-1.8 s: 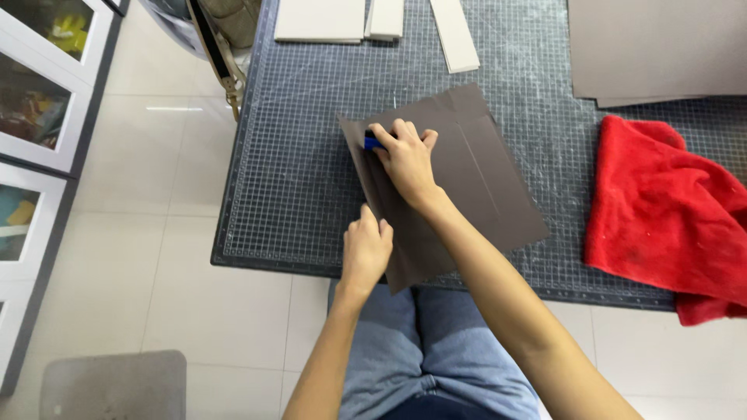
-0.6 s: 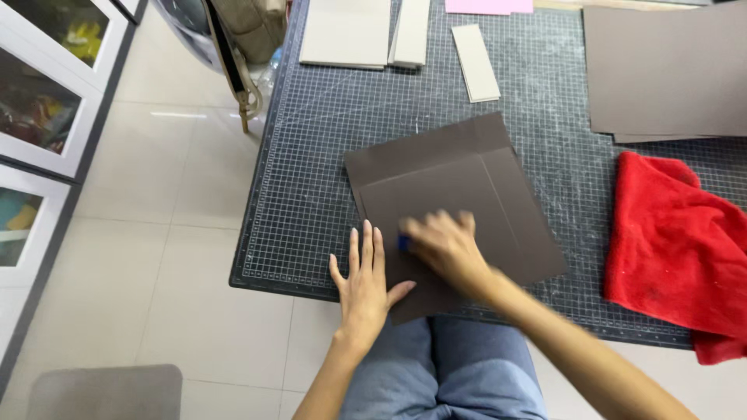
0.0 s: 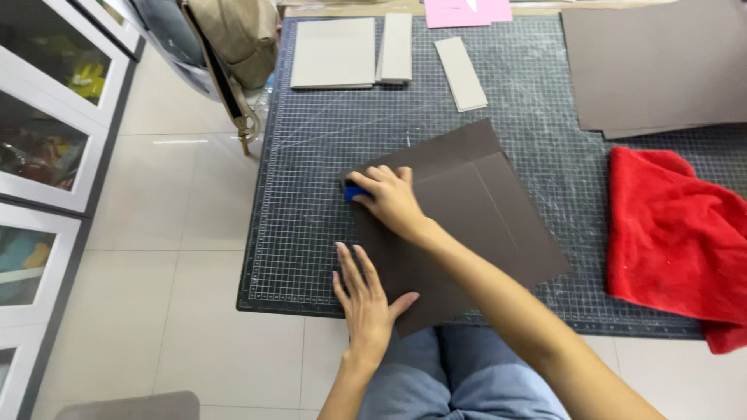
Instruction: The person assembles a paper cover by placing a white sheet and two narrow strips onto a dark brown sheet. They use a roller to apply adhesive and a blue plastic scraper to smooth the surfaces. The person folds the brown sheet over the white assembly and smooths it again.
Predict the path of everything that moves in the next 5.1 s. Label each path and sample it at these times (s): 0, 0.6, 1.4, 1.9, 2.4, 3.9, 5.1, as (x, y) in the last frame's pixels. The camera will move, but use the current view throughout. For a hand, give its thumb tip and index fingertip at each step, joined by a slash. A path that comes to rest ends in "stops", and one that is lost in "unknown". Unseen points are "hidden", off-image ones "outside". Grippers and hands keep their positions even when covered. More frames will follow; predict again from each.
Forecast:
dark brown sheet with white board panels: (453, 224) (443, 227) (436, 235) (442, 228) (447, 153) (448, 230) (448, 230)
blue plastic scraper: (354, 192) (481, 185) (477, 217) (605, 143) stops
narrow white board strip: (461, 73) (461, 73) (461, 73) (461, 73) hidden (455, 222) (456, 216)
left hand: (418, 292)/(355, 247) (414, 300)/(377, 251) (412, 300)/(377, 251) (382, 332)/(420, 293) (301, 227)/(323, 240) (429, 265)/(420, 244) (467, 274)/(432, 230)
right hand: (363, 208)/(356, 186) (496, 193)/(493, 173) (494, 214)/(489, 195) (615, 149)/(658, 123) (607, 343)/(612, 326) (476, 254)/(470, 254) (478, 240)/(482, 210)

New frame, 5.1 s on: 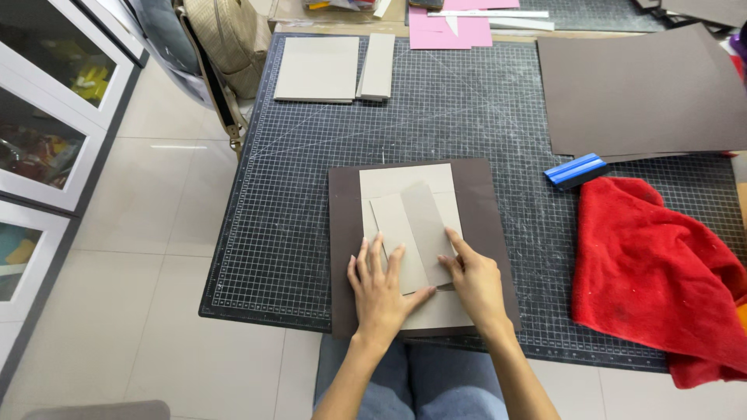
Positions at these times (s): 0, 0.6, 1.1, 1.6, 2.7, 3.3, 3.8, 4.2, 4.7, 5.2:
glue roller with blue handle: outside outside outside outside outside outside (541, 271) (431, 256) (430, 243) (447, 275)
left hand: (434, 291)/(401, 246) (430, 292)/(406, 244) (428, 296)/(407, 249) (420, 295)/(416, 262) (407, 293)/(405, 259) (403, 291)/(402, 259) (420, 310)/(420, 283) (451, 326)/(432, 286) (450, 321)/(437, 286) (446, 318)/(439, 283)
right hand: (445, 258)/(451, 228) (445, 262)/(452, 232) (443, 268)/(451, 236) (431, 270)/(438, 245) outside outside (550, 349)/(576, 287) (428, 313)/(434, 268) (428, 311)/(435, 262) (431, 320)/(439, 267)

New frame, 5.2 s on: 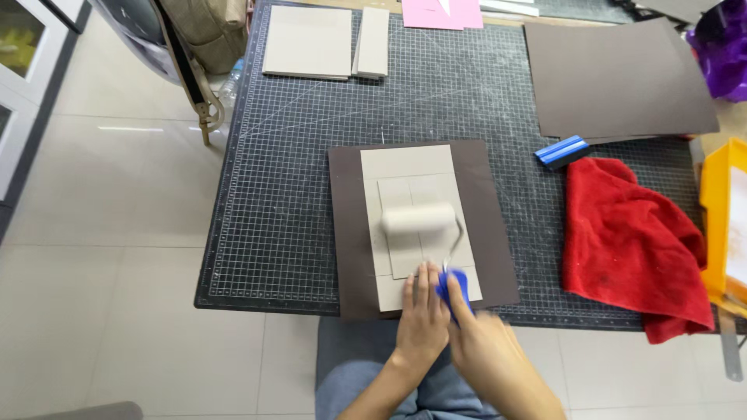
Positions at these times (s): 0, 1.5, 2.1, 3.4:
glue roller with blue handle: (448, 264) (455, 327) (446, 305) (473, 350)
left hand: (444, 306)/(438, 272) (413, 200)/(418, 208) (403, 200)/(411, 202) (411, 224)/(417, 216)
right hand: (439, 308)/(445, 257) (453, 390)/(458, 332) (453, 388)/(452, 327) outside/(486, 364)

